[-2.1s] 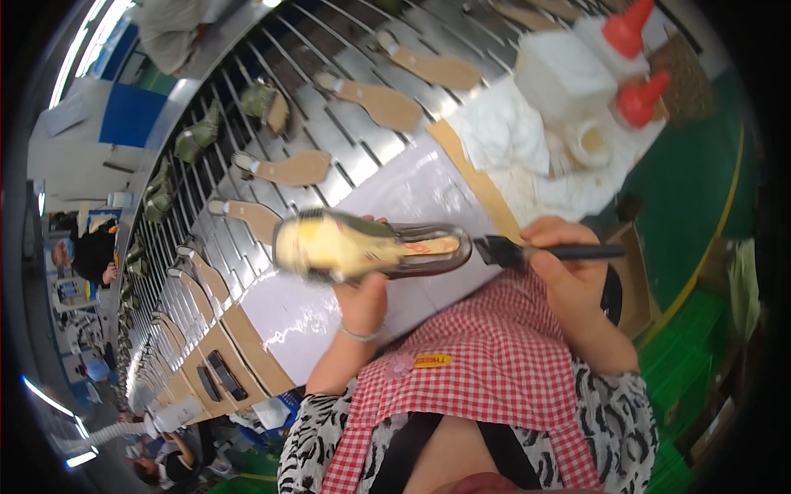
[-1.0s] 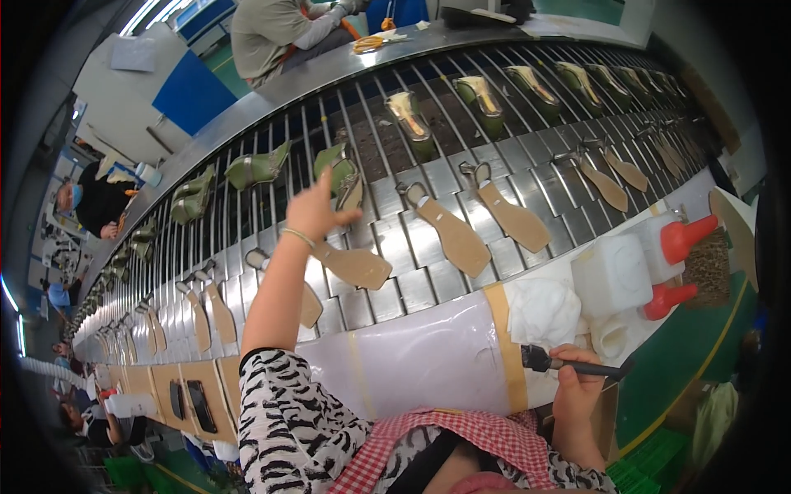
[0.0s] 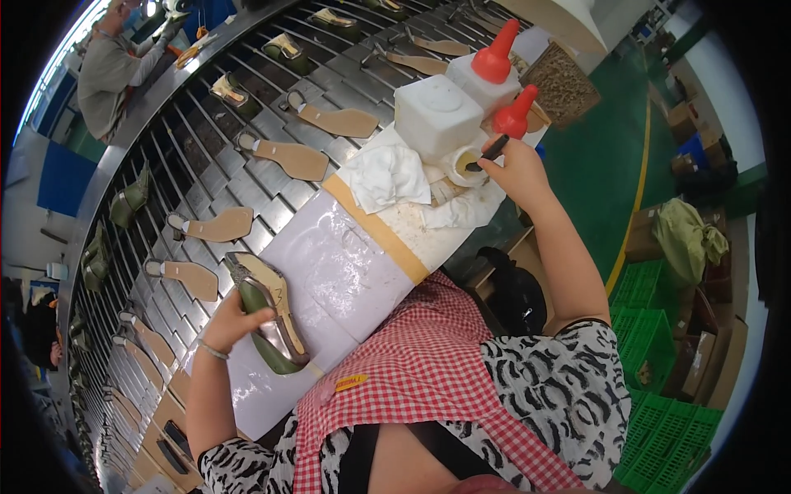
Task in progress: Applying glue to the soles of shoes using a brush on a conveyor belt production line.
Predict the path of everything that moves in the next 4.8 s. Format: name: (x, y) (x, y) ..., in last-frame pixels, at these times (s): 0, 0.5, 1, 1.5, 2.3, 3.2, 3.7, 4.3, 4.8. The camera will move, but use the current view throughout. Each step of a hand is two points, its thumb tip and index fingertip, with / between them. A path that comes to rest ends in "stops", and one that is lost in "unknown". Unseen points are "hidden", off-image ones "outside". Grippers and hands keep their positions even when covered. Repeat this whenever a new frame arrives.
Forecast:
black glue brush: (488, 153) (505, 153) (490, 161) (430, 281) (406, 327) (400, 301) (411, 302) (495, 164) (502, 163)
green shoe on a last: (267, 311) (248, 268) (283, 306) (348, 311) (348, 315) (343, 307) (353, 310) (312, 305) (296, 310)
left hand: (271, 313)/(260, 286) (263, 277)/(252, 260) (331, 306)/(265, 260) (368, 308)/(316, 278) (366, 310)/(315, 287) (358, 347)/(358, 291) (367, 355)/(369, 297) (309, 322)/(314, 285) (286, 324)/(294, 285)
right hand: (483, 161)/(489, 149) (499, 155)/(500, 150) (505, 156)/(499, 167) (424, 294)/(417, 274) (386, 335)/(388, 322) (376, 310)/(379, 294) (388, 317)/(391, 304) (485, 171)/(494, 161) (497, 164)/(497, 160)

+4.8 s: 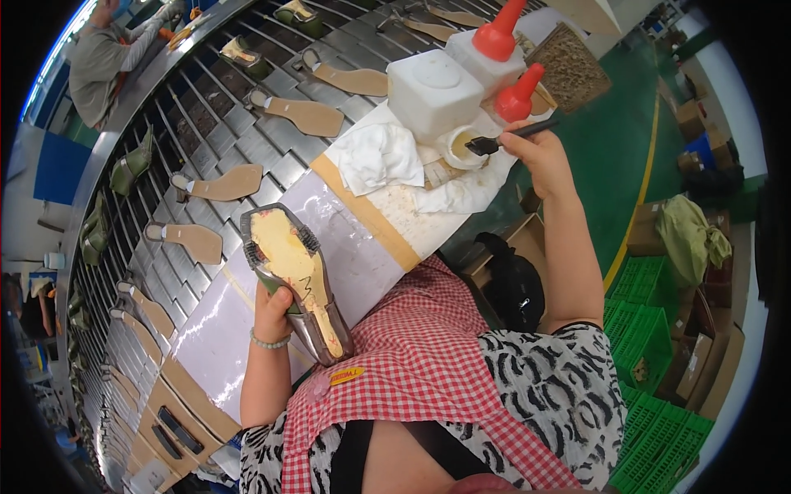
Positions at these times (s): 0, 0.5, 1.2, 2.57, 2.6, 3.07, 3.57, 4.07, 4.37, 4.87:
black glue brush: (509, 136) (516, 138) (408, 289) (403, 248) (402, 248) (385, 256) (366, 276) (383, 252) (422, 228) (398, 172)
green shoe on a last: (294, 279) (315, 274) (338, 278) (311, 315) (313, 316) (317, 321) (315, 324) (253, 289) (187, 167) (194, 96)
left hand: (282, 291)/(292, 253) (273, 252)/(309, 241) (306, 258)/(332, 244) (344, 325)/(297, 290) (347, 325)/(300, 292) (352, 331)/(293, 299) (351, 330)/(292, 301) (270, 307)/(257, 272) (172, 168)/(173, 151) (186, 101)/(181, 92)
right hand: (505, 136)/(504, 133) (533, 144)/(524, 143) (388, 303)/(389, 286) (387, 254)/(386, 236) (381, 257)/(380, 239) (359, 267)/(359, 253) (353, 291)/(349, 278) (368, 273)/(365, 254) (401, 244)/(402, 227) (387, 182)/(394, 168)

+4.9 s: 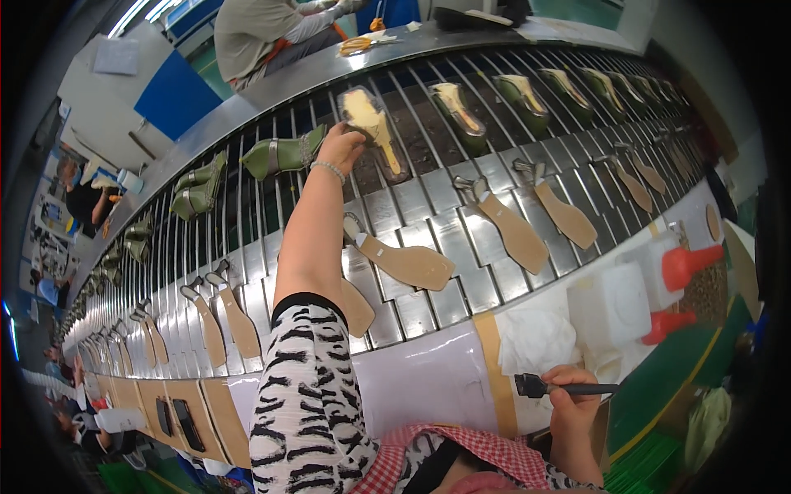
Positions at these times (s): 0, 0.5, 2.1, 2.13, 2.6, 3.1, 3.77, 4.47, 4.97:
black glue brush: (564, 388) (556, 377) (613, 361) (611, 360) (584, 467) outside outside outside outside
green shoe on a last: (373, 133) (397, 140) stops
green shoe on a last: (282, 153) (301, 158) (400, 430) (402, 434) (445, 449) (440, 454) (397, 437) (435, 472) (437, 473)
left hand: (363, 134)/(359, 118) (284, 180)/(284, 150) (431, 425)/(408, 390) (434, 430)/(410, 393) (446, 436)/(431, 416) (440, 438)/(429, 423) (411, 464)/(420, 401) outside/(449, 460) outside/(448, 463)
right hand: (553, 394)/(561, 379) (555, 383)/(560, 366) (629, 366)/(618, 368) (628, 363)/(616, 368) (592, 470)/(587, 457) outside outside/(534, 484) outside outside

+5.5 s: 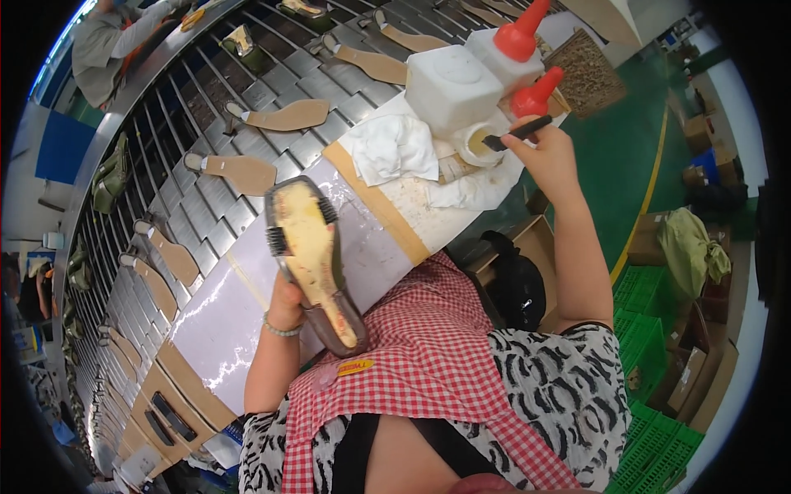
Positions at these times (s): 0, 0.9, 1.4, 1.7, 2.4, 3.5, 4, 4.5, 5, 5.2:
black glue brush: (517, 133) (514, 140) (429, 269) (416, 288) (416, 296) (413, 246) (403, 268) (437, 236) (462, 199) (453, 182)
green shoe on a last: (314, 262) (301, 272) (354, 262) (356, 268) (362, 270) (328, 308) (326, 309) (262, 261) (170, 67) (203, 57)
left hand: (289, 291)/(322, 239) (249, 274)/(318, 234) (312, 245)/(364, 232) (318, 253)/(368, 232) (324, 252)/(377, 239) (373, 329)/(297, 287) (373, 319)/(295, 295) (223, 286)/(237, 235) (171, 70)/(164, 60) (208, 58)/(200, 47)
right hand: (508, 138)/(516, 131) (533, 140)/(525, 147) (423, 285)/(417, 263) (397, 305)/(396, 287) (398, 314)/(398, 296) (395, 257)/(394, 243) (386, 280)/(386, 269) (428, 243)/(425, 228) (452, 214)/(454, 194) (446, 188)/(449, 176)

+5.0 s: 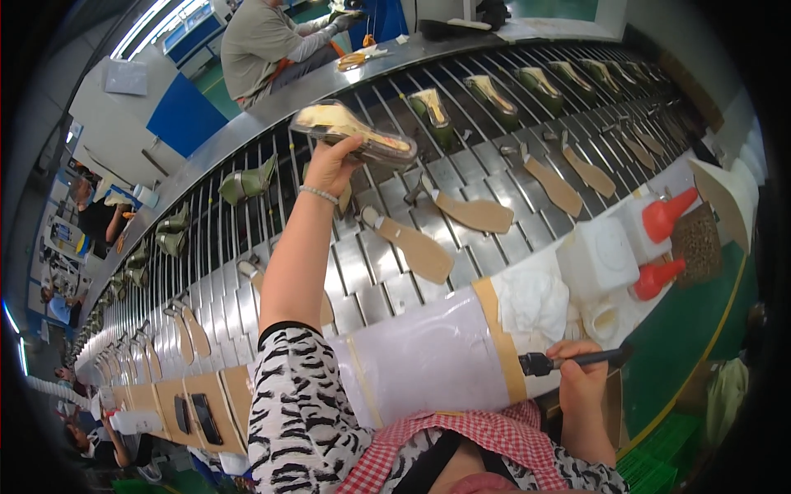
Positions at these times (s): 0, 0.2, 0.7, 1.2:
black glue brush: (571, 359) (570, 345) (567, 338) (637, 331)
green shoe on a last: (353, 133) (378, 129) (390, 133) (390, 133)
green shoe on a last: (336, 188) (336, 188) (326, 176) (293, 248)
left hand: (356, 139)/(347, 120) (384, 134)/(374, 116) (345, 202)/(321, 172) (240, 219)/(256, 209)
right hand: (561, 369)/(567, 353) (564, 350)/(567, 337) (568, 343)/(567, 332) (628, 334)/(636, 327)

